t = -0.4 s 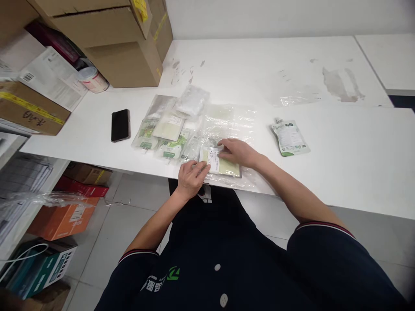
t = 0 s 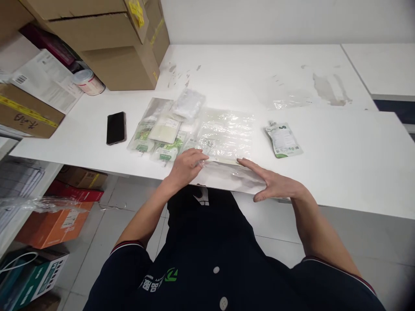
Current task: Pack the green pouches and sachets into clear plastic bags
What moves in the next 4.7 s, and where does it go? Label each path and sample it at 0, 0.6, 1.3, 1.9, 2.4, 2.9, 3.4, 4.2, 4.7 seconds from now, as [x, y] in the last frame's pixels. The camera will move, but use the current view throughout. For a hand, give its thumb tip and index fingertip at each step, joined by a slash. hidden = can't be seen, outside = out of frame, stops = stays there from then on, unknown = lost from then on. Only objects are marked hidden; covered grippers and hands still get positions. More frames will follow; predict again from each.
pale green sachet with silver edges: [224, 164] [226, 146] [229, 166] [236, 151] [236, 159] [241, 166] [242, 162] [240, 155] [244, 125]
clear plastic bag: [226, 151] [231, 135] [238, 154] [237, 150] [238, 157] [241, 163] [242, 160] [239, 158] [244, 128]
left hand: [204, 160]/[208, 159] [209, 132]/[203, 119] [214, 171]/[221, 163] [219, 148]/[211, 131] [229, 149]/[220, 154] [245, 147]/[235, 150] [239, 139]/[243, 130] [239, 138]/[233, 139] [237, 138]/[238, 131]
right hand: [249, 195]/[238, 160] [244, 142]/[254, 131] [254, 176]/[238, 168] [251, 142]/[251, 138] [241, 167]/[237, 161] [250, 167]/[254, 152] [252, 148]/[252, 131] [251, 145]/[242, 145] [247, 117]/[253, 110]

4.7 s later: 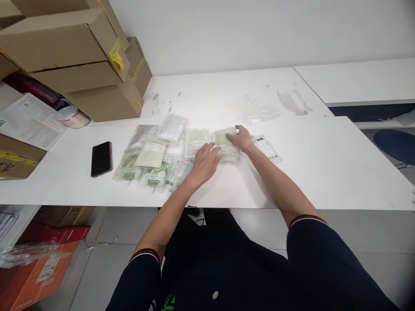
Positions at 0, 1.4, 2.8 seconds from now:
pale green sachet with silver edges: [226, 143] [216, 138] [216, 138]
clear plastic bag: [226, 145] [216, 138] [216, 138]
white and green spouted pouch: [267, 149] [263, 151] [224, 179]
clear plastic bag: [255, 109] [226, 148] [222, 170]
left hand: [220, 156]/[221, 149] [213, 144]/[213, 143] [208, 195]/[209, 198]
right hand: [227, 135]/[232, 127] [261, 156]/[276, 144] [225, 174]/[220, 171]

